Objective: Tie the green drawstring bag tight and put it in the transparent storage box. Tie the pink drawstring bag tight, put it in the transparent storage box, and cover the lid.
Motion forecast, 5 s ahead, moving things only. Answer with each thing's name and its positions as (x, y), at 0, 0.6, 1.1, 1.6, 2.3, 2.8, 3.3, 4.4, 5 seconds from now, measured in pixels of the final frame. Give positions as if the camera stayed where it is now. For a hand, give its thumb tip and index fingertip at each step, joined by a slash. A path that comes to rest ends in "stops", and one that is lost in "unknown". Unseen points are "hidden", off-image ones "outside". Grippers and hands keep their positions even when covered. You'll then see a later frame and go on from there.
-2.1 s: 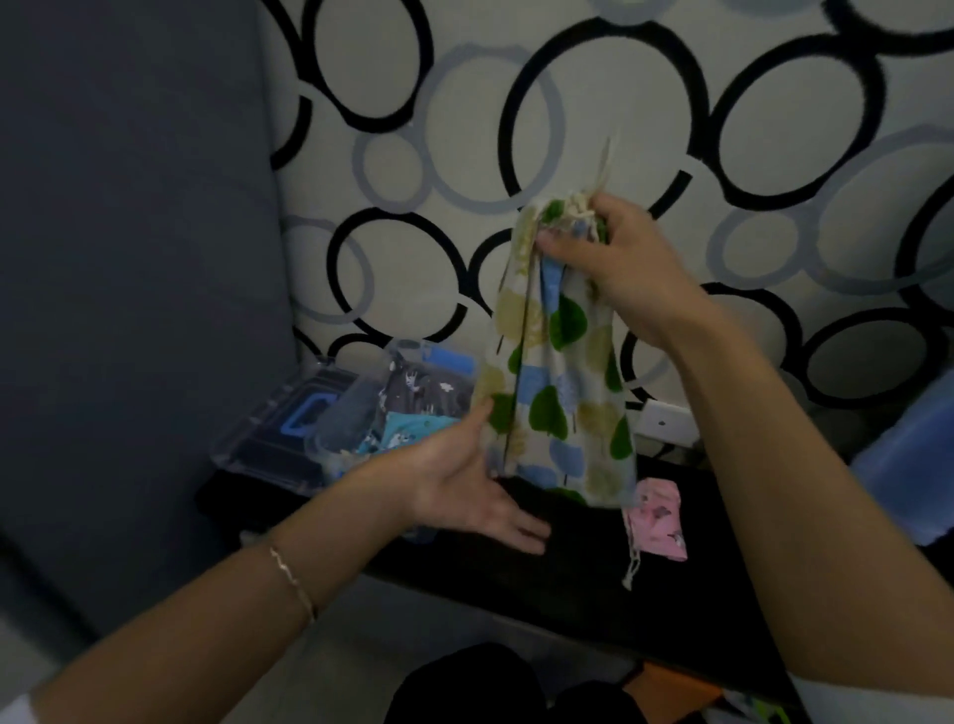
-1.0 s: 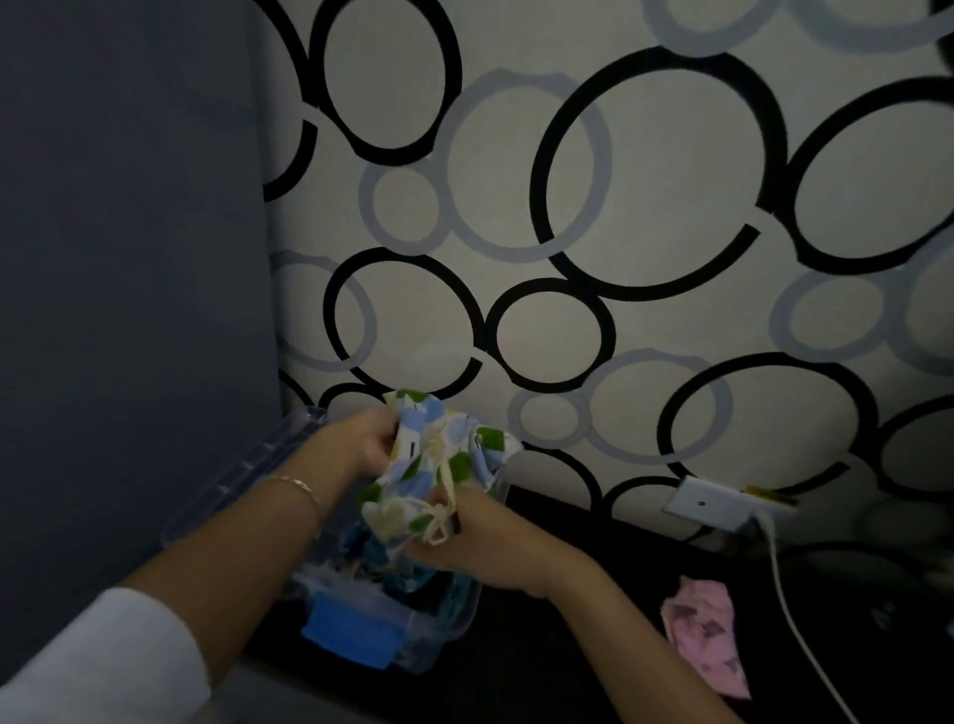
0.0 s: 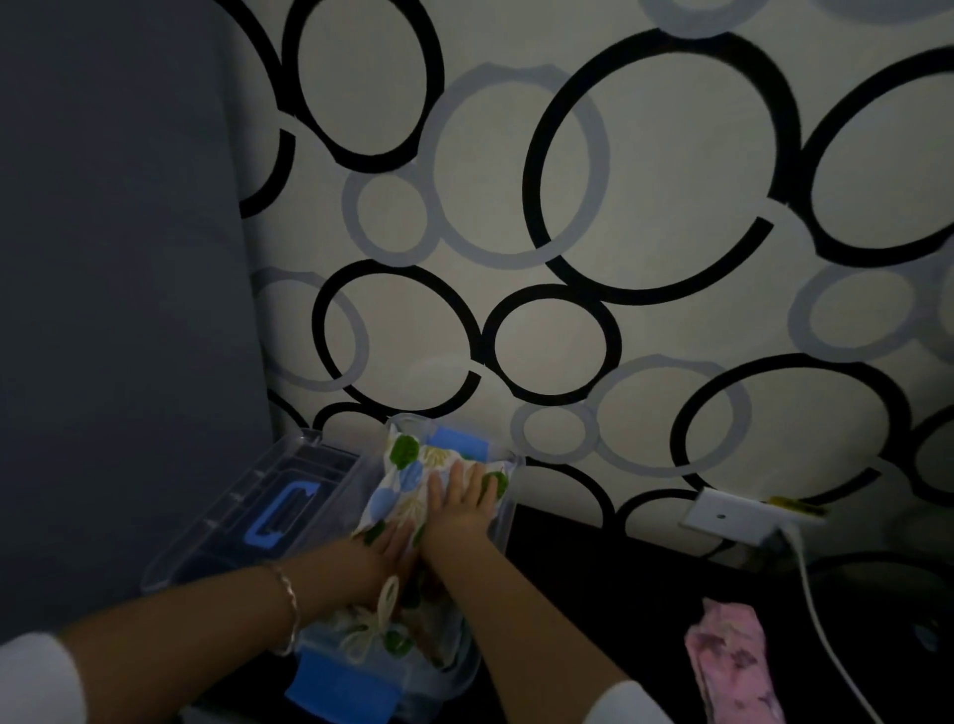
green leaf-print drawstring bag: (417, 522) (415, 513) (426, 541) stops
pink unicorn drawstring bag: (733, 664) (733, 664) (733, 664) (731, 646) (706, 692) (683, 718) (676, 714) (678, 723) outside
left hand: (408, 644)/(395, 595) (368, 603)/(426, 558) (593, 527)/(595, 519) (696, 667)/(694, 670) (647, 609)/(649, 596) (653, 665)/(642, 644) (628, 651)/(594, 636) (730, 601)/(714, 524) (712, 647)/(699, 624)
right hand: (411, 535)/(439, 467) (404, 547)/(408, 477) (591, 498)/(587, 429) (699, 701)/(710, 670) (761, 688)/(742, 698) (767, 666)/(734, 660) (789, 662)/(775, 665) (686, 623)/(667, 610) (694, 612)/(708, 614)

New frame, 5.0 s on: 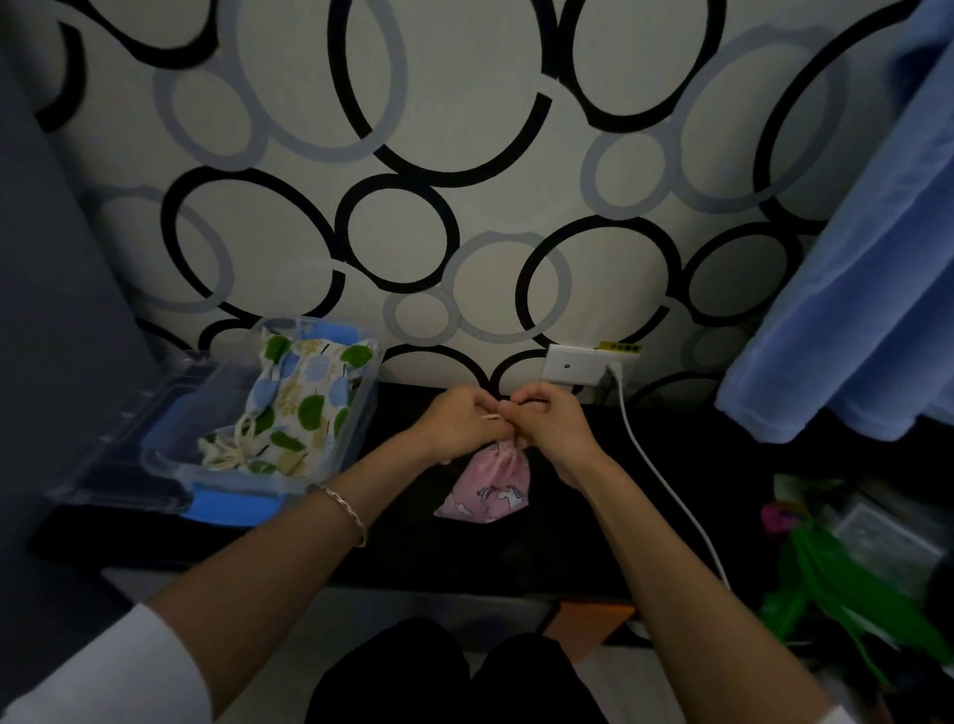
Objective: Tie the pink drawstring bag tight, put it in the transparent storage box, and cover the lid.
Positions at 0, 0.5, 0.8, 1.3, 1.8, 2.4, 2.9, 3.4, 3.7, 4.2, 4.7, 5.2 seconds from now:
pink unicorn drawstring bag: (487, 485) (496, 484) (498, 487) (497, 498) (500, 502) (496, 502) (487, 502) (495, 488) (496, 489) (491, 495) stops
left hand: (511, 429)/(507, 419) (513, 424)/(503, 431) (511, 427)/(504, 420) (513, 426)/(514, 423) (508, 424)/(510, 441) (511, 420)/(515, 442) (501, 432)/(509, 435) (471, 428)/(476, 437) (475, 421)/(477, 432) (507, 402)/(496, 389) (483, 439)/(490, 424) (502, 446)/(510, 436)
right hand: (502, 411)/(511, 410) (514, 431)/(505, 442) (507, 432)/(500, 434) (506, 431)/(520, 413) (509, 414)/(493, 412) (518, 407)/(510, 423) (563, 394)/(515, 423) (552, 425)/(527, 432) (532, 405)/(529, 414) (499, 422)/(493, 453) (510, 423)/(501, 427) (502, 426)/(493, 426)

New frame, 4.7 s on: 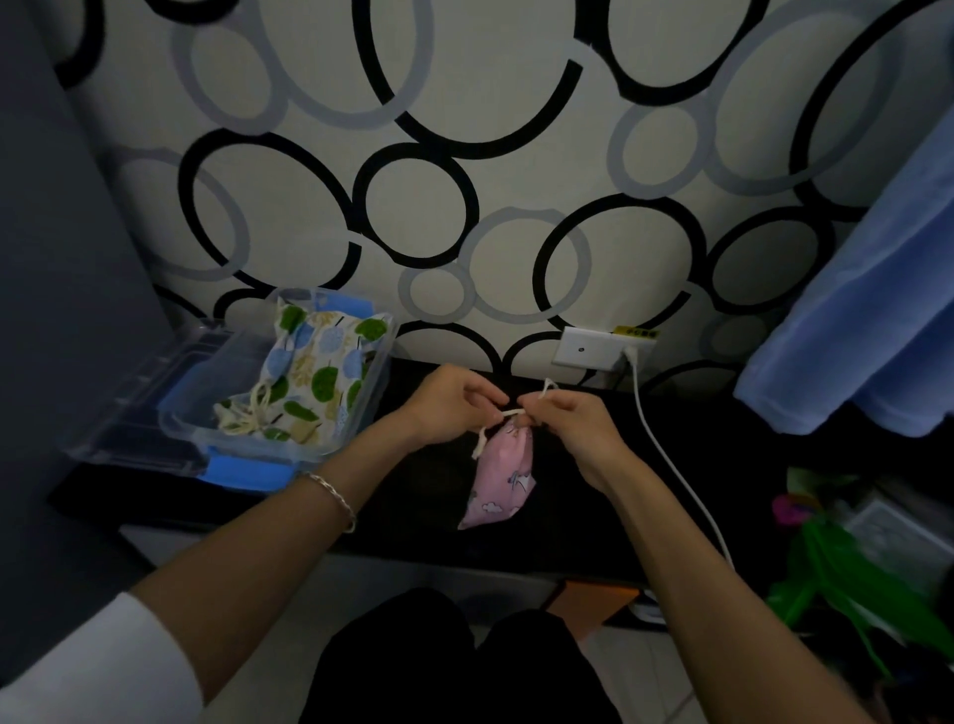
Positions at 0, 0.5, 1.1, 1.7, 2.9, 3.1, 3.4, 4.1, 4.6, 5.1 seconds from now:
left hand: (496, 417)/(504, 402) (516, 424)/(524, 415) (518, 415)/(513, 420) (517, 413)/(519, 406) (517, 407)/(523, 413) (514, 412)/(518, 416) (495, 413)/(496, 412) (499, 414)/(503, 394) (518, 415)/(505, 374) (521, 414)/(512, 421)
right hand: (524, 402)/(515, 406) (516, 404)/(507, 405) (518, 419)/(521, 413) (521, 419)/(505, 420) (513, 418)/(517, 411) (518, 418)/(516, 415) (544, 425)/(537, 428) (506, 432)/(508, 443) (515, 432)/(519, 416) (514, 431)/(522, 412)

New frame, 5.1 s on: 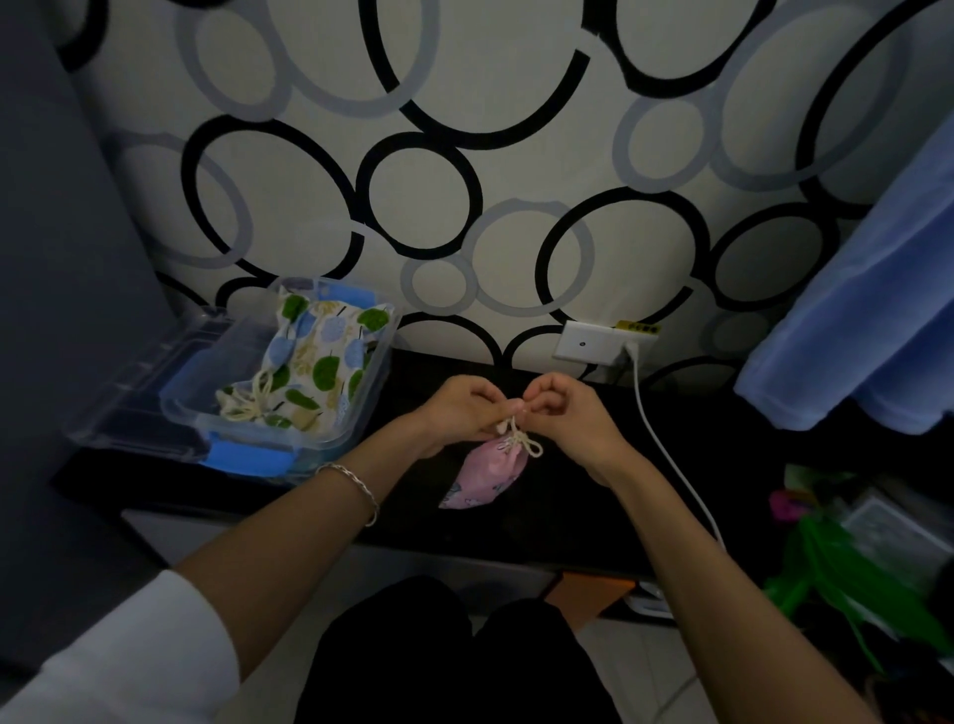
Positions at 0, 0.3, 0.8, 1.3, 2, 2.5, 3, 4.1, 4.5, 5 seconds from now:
pink unicorn drawstring bag: (487, 472) (487, 471) (488, 471) (490, 473) (489, 470) (491, 475) (434, 364) (321, 365) (283, 381) (308, 377)
left hand: (522, 406)/(512, 412) (520, 407)/(512, 422) (520, 407)/(513, 422) (511, 410)/(514, 421) (491, 411)/(494, 420) (503, 454)/(488, 459) (409, 292)/(418, 312) (299, 396)/(298, 399) (188, 439)/(189, 431) (180, 449)/(179, 455)
right hand: (515, 423)/(523, 403) (518, 421)/(508, 411) (516, 419)/(514, 427) (514, 421)/(514, 422) (541, 427)/(540, 428) (532, 427)/(525, 407) (443, 312)/(431, 327) (301, 413)/(306, 381) (263, 366)/(248, 333) (264, 377)/(255, 366)

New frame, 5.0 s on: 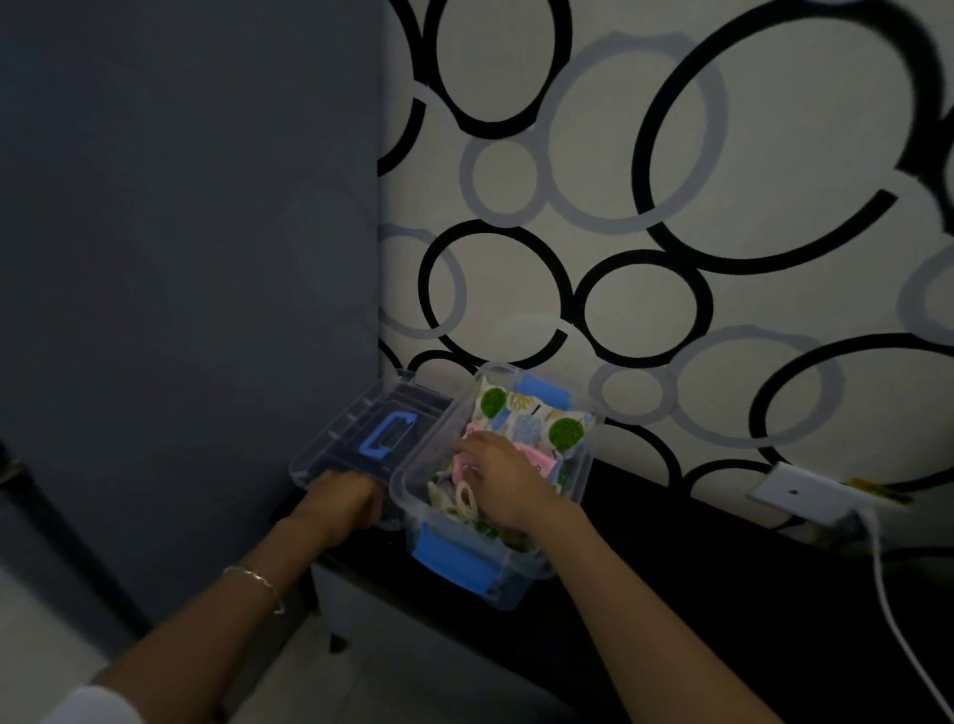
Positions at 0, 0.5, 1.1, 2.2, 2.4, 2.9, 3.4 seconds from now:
clear lid with blue handle: (376, 440) (371, 322) (510, 461) (501, 466) stops
left hand: (373, 513)/(370, 519) (323, 296)/(304, 288) (435, 472)/(408, 493) (476, 519)/(468, 556) (480, 526)/(478, 559) (465, 498)/(451, 528) (399, 474)/(389, 497)
right hand: (470, 468)/(459, 452) (500, 417)/(508, 379) (587, 424)/(594, 405) (519, 369)/(543, 367) (520, 376)/(541, 393) (545, 383)/(562, 410) (563, 397)/(546, 397)

